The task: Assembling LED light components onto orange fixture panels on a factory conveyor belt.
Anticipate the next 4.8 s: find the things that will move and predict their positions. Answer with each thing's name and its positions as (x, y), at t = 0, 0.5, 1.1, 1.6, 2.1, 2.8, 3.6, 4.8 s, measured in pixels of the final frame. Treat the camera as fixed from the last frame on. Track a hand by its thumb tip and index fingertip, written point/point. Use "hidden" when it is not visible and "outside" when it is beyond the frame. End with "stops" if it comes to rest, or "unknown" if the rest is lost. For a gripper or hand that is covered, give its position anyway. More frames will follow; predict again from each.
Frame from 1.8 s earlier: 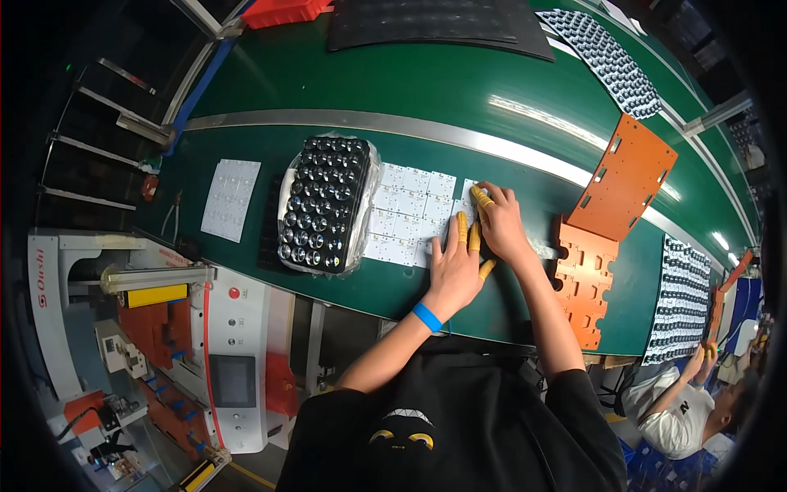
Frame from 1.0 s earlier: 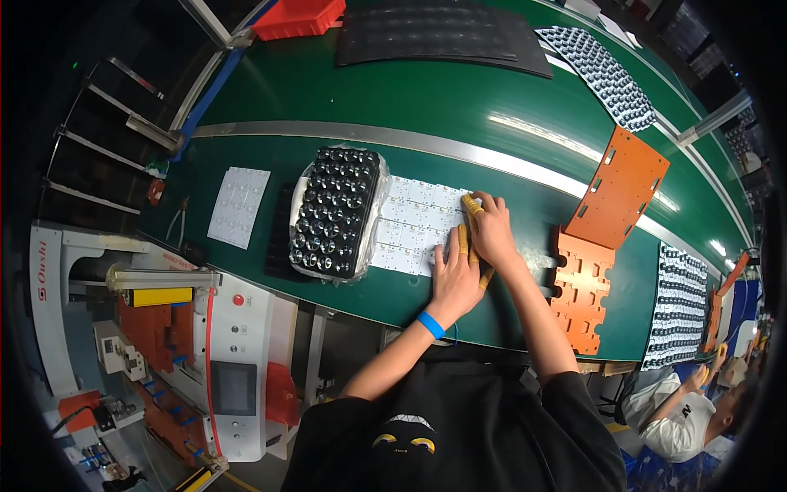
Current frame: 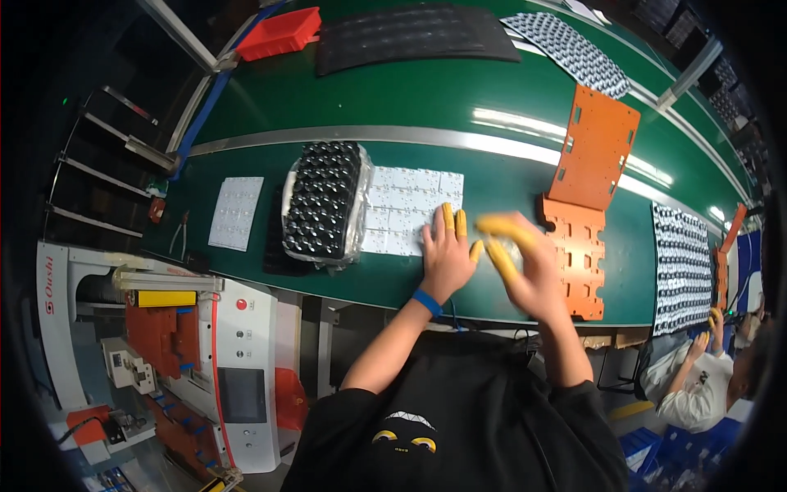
left hand: (478, 245)/(460, 215) (465, 228)/(448, 197) (463, 228)/(453, 201) (461, 230)/(452, 205) (465, 240)/(458, 240) (462, 244)/(452, 254) stops
right hand: (493, 247)/(486, 228) (592, 452)/(510, 491) (542, 356)/(534, 354) (600, 277)/(575, 263) (541, 209)/(539, 212) stops

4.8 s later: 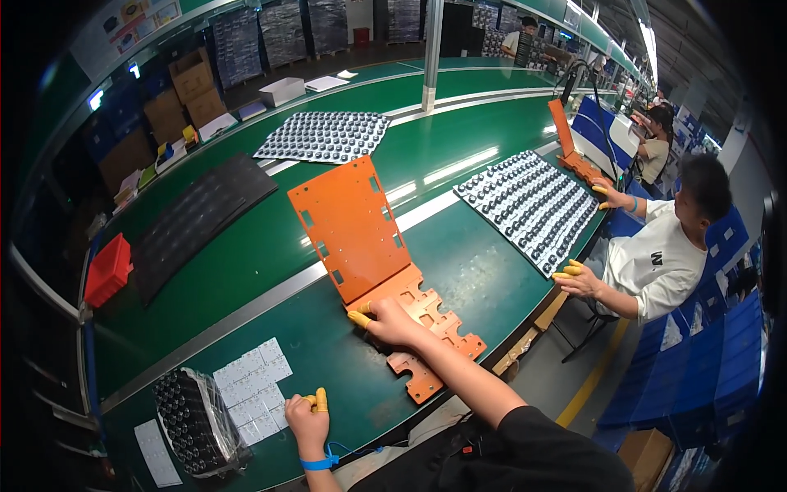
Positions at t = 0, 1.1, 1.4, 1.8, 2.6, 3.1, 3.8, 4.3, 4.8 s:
small white LED circuit board: (280, 418) (280, 418) (280, 418) (280, 418) (320, 436) (323, 482) (321, 470) (368, 433) (364, 437)
round black LED lens: hidden hidden hidden hidden hidden hidden (323, 454) (394, 435) (397, 439)
left hand: (321, 393)/(317, 405) (322, 392)/(317, 406) (328, 391)/(323, 404) (329, 392)/(323, 404) (358, 444)/(341, 433) (337, 482)/(333, 478) (336, 470)/(322, 464) (378, 445)/(366, 429) (383, 444)/(374, 426)
right hand: (353, 317)/(357, 317) (355, 313)/(360, 316) (360, 313)/(364, 314) (362, 306)/(362, 315) (364, 310)/(363, 313) (220, 468)/(211, 458) (330, 463)/(313, 451) (400, 446)/(399, 429) (398, 449)/(404, 434)

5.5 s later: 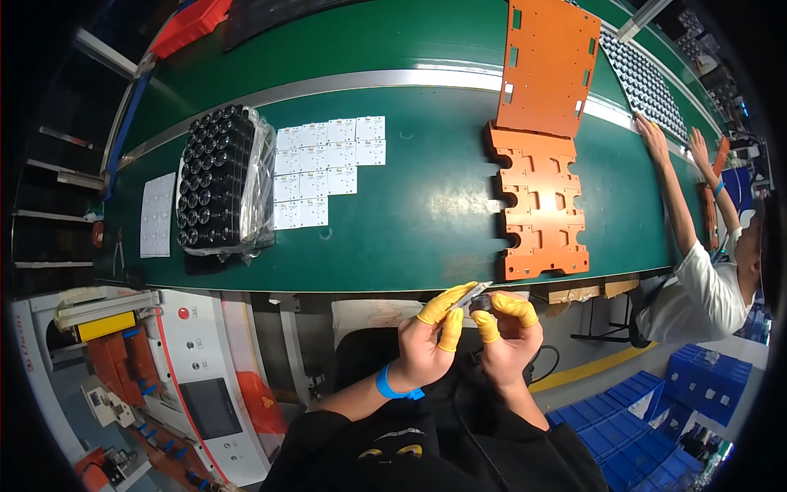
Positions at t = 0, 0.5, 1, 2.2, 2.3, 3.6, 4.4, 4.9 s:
small white LED circuit board: (472, 294) (484, 294) (467, 295) (511, 165) stops
small white LED circuit board: (315, 212) (315, 212) (315, 212) (315, 212) (315, 212) hidden (356, 291) (345, 296)
left hand: (458, 313)/(458, 285) (466, 315)/(468, 290) (474, 316)/(462, 285) (498, 177)/(493, 171) (499, 173)/(493, 168) (443, 259)/(440, 237) (385, 303)/(385, 288) (363, 309)/(363, 296)
right hand: (472, 320)/(493, 302) (481, 318)/(497, 302) (487, 311)/(492, 291) (506, 217)/(511, 190) (506, 211)/(510, 186) (442, 193)/(434, 176) (225, 227)/(217, 211) (227, 229)/(220, 215)

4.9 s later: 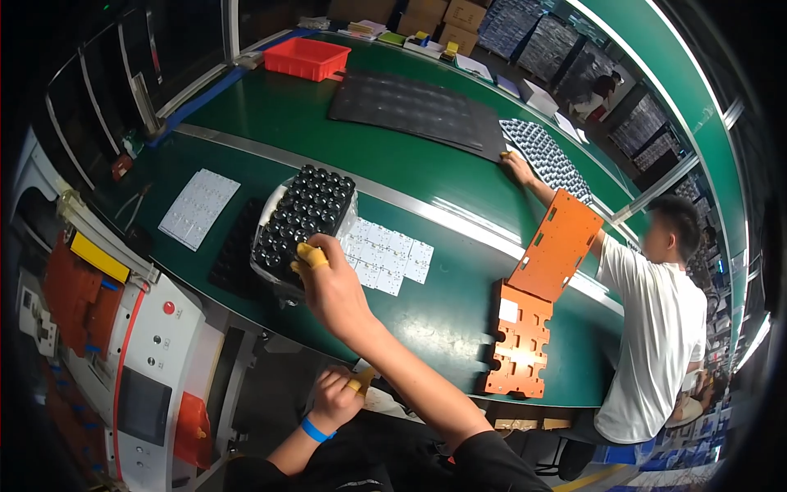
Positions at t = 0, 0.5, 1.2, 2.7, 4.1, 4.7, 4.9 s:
small white LED circuit board: (363, 368) (404, 349) (462, 376) (462, 415) (539, 321) stops
small white LED circuit board: (347, 286) (347, 286) (347, 286) (347, 286) (347, 286) (361, 312) (373, 343)
round black LED lens: (299, 260) (436, 370) (454, 391) hidden hidden hidden hidden
left hand: (358, 385)/(364, 375) (397, 363)/(396, 342) (439, 392)/(448, 372) (446, 418)/(461, 403) (398, 339)/(403, 321) (370, 347)/(367, 327) (378, 370)/(378, 352)
right hand: (302, 270)/(305, 256) (428, 383)/(438, 363) (449, 404)/(463, 392) (470, 403)/(454, 405) (538, 320)/(534, 326) (472, 296)/(478, 288) (378, 291)/(378, 271)

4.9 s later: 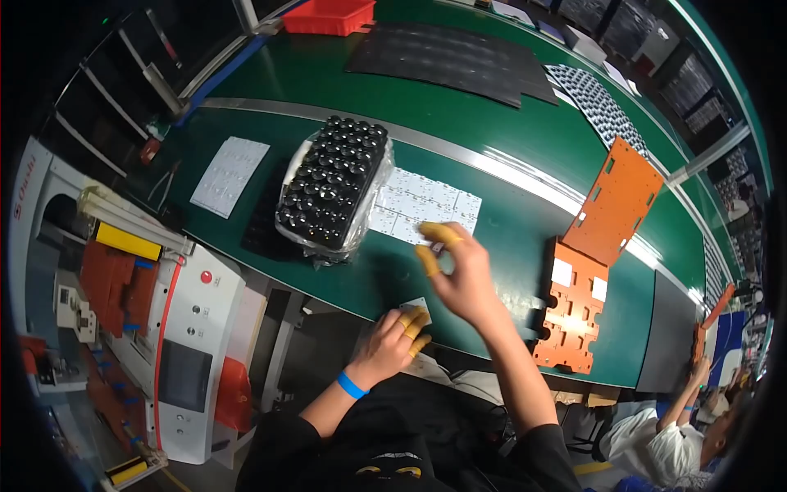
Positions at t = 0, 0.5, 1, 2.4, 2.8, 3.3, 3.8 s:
small white LED circuit board: (417, 310) (399, 322) (443, 316) (508, 347) (518, 348) (514, 360) (520, 363)
round black LED lens: hidden hidden (458, 325) (502, 357) (508, 359) hidden hidden
left hand: (423, 337)/(423, 317) (388, 343)/(406, 330) (435, 331)/(433, 315) (495, 366)/(502, 339) (503, 369)/(512, 340) (505, 376)/(516, 347) (506, 371)/(511, 359)
right hand: (423, 251)/(422, 228) (332, 209)/(334, 193) (456, 340)/(460, 319) (502, 366)/(506, 355) (506, 371)/(514, 357) (508, 379)/(519, 365) (509, 374)/(512, 364)

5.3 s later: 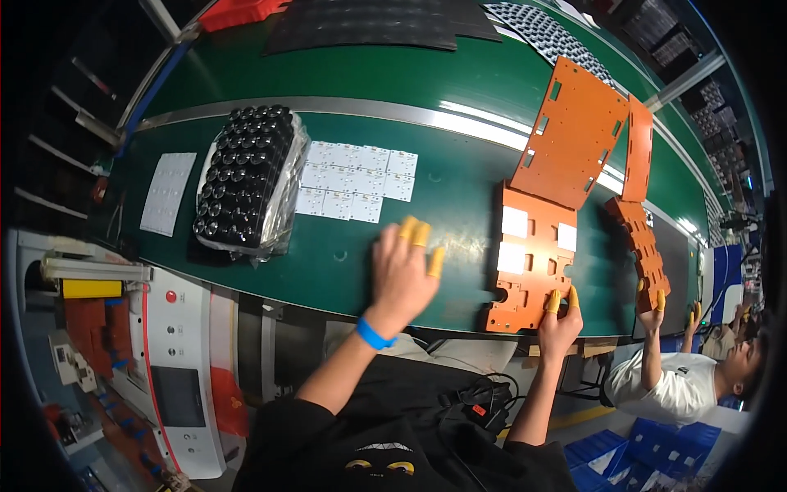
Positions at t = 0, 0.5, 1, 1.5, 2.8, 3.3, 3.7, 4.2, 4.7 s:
small white LED circuit board: (366, 208) (393, 283) (330, 335) (305, 312) (476, 334) (478, 333) (473, 332) (465, 394) (546, 262)
round black LED lens: hidden hidden hidden (303, 292) (472, 345) (472, 342) (468, 339) hidden hidden
left hand: (437, 250)/(422, 228) (406, 323)/(399, 297) (342, 340)/(343, 335) (329, 329)/(319, 315) (455, 347)/(459, 325) (457, 350)/(461, 327) (463, 351)/(470, 321) (454, 394)/(469, 381) (392, 283)/(394, 256)
right hand: (556, 290)/(569, 284) (534, 275)/(554, 255) (235, 249)/(221, 224) (304, 308)/(299, 279) (468, 355)/(479, 350) (470, 356)/(476, 351) (475, 357)/(487, 343) (474, 390)/(452, 376) (550, 265)/(549, 272)

